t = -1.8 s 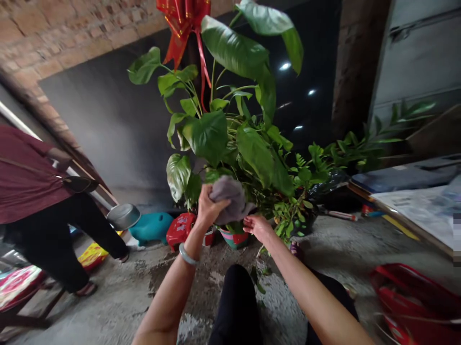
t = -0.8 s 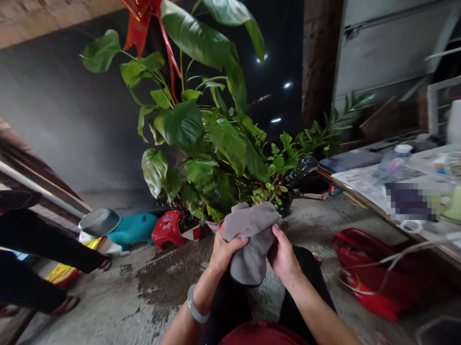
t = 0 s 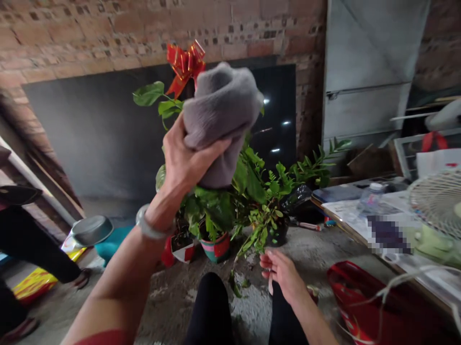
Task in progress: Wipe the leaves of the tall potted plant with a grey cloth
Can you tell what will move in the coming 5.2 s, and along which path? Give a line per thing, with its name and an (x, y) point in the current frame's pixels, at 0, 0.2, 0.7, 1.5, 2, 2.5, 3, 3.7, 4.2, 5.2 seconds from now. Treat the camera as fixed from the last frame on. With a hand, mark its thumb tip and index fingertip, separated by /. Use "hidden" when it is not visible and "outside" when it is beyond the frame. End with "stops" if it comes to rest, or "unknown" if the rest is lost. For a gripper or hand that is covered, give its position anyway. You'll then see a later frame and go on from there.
grey cloth: (222, 120) (244, 176) (236, 186) (226, 168) (253, 196) (240, 207) (224, 220) (200, 194) (201, 212) (243, 224)
left hand: (227, 139)/(206, 122) (243, 176)/(240, 165) (239, 186)/(233, 179) (228, 154)/(224, 149) (260, 188)/(254, 184) (244, 203)/(241, 195) (228, 216)/(224, 211) (204, 197)/(199, 191) (202, 214)/(197, 208) (245, 221)/(239, 218)
right hand: (266, 251)/(265, 255) (267, 244)/(268, 244) (260, 191)/(258, 195) (274, 191)/(272, 194) (259, 209)/(265, 226) (259, 213)/(260, 225) (263, 210)/(261, 218) (268, 211)/(269, 217) (266, 212)/(268, 218) (265, 217)/(260, 223)

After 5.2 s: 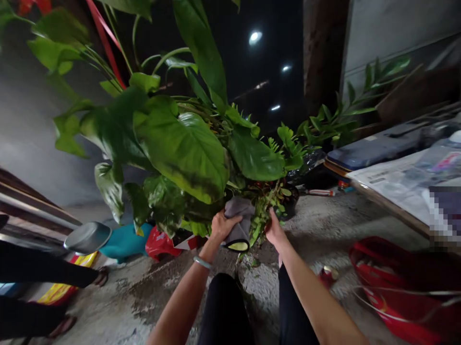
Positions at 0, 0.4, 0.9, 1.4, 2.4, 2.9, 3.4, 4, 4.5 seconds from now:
grey cloth: (239, 221) (244, 255) (231, 229) (253, 272) (250, 289) (247, 282) (242, 298) (177, 244) hidden
left hand: (240, 218)/(233, 214) (248, 249)/(245, 240) (229, 218)/(226, 218) (254, 270)/(253, 256) (250, 283)/(250, 267) (250, 281)/(249, 261) (235, 307)/(236, 281) (170, 256)/(167, 233) unknown
right hand: (268, 205)/(262, 211) (261, 208)/(257, 210) (245, 199)/(242, 200) (265, 219)/(267, 222) (268, 214)/(264, 215) (266, 219)/(268, 220) (261, 216)/(258, 218) (272, 283)/(276, 278) (268, 279)/(274, 277)

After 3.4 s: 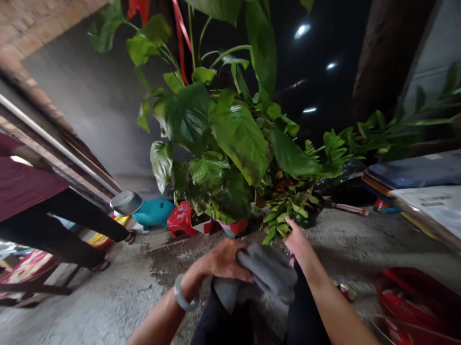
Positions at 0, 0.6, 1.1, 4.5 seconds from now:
grey cloth: (259, 274) (212, 215) hidden (201, 137)
left hand: (253, 279)/(255, 260) (206, 222)/(204, 204) unknown
right hand: (282, 214)/(278, 216) (283, 277)/(287, 275) (279, 273)/(285, 273) (241, 195)/(249, 185)

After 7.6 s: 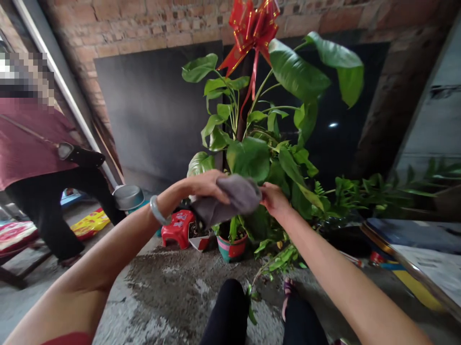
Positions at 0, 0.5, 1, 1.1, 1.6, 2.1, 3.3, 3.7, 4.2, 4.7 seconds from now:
grey cloth: (229, 199) (237, 208) (228, 210) (226, 210) (220, 217) (225, 234) (243, 218) (239, 200) (241, 202) (234, 257)
left hand: (231, 192)/(232, 185) (239, 206)/(234, 197) unknown
right hand: (250, 185)/(262, 188) (264, 211)/(271, 213) (258, 213)/(264, 213) (259, 214)/(265, 215) (284, 202)/(289, 201) (255, 216)/(261, 215) (257, 232)/(262, 229) (257, 234)/(260, 229) (255, 238)/(259, 235) (262, 248)/(267, 245)

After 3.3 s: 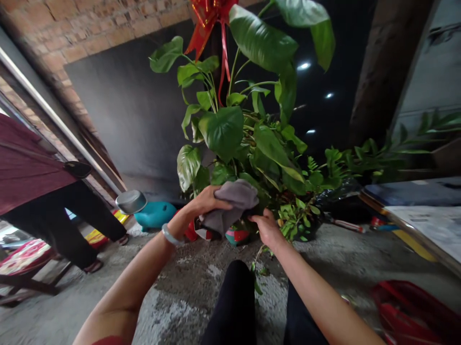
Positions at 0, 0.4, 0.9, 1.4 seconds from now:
grey cloth: (230, 203) (226, 187) (228, 189) (227, 240)
left hand: (233, 203)/(231, 196) (229, 189)/(225, 185) (233, 190)/(229, 184) (223, 234)/(226, 227)
right hand: (247, 214)/(252, 211) (247, 217)/(251, 211) (246, 220)/(251, 217) (255, 229)/(261, 226)

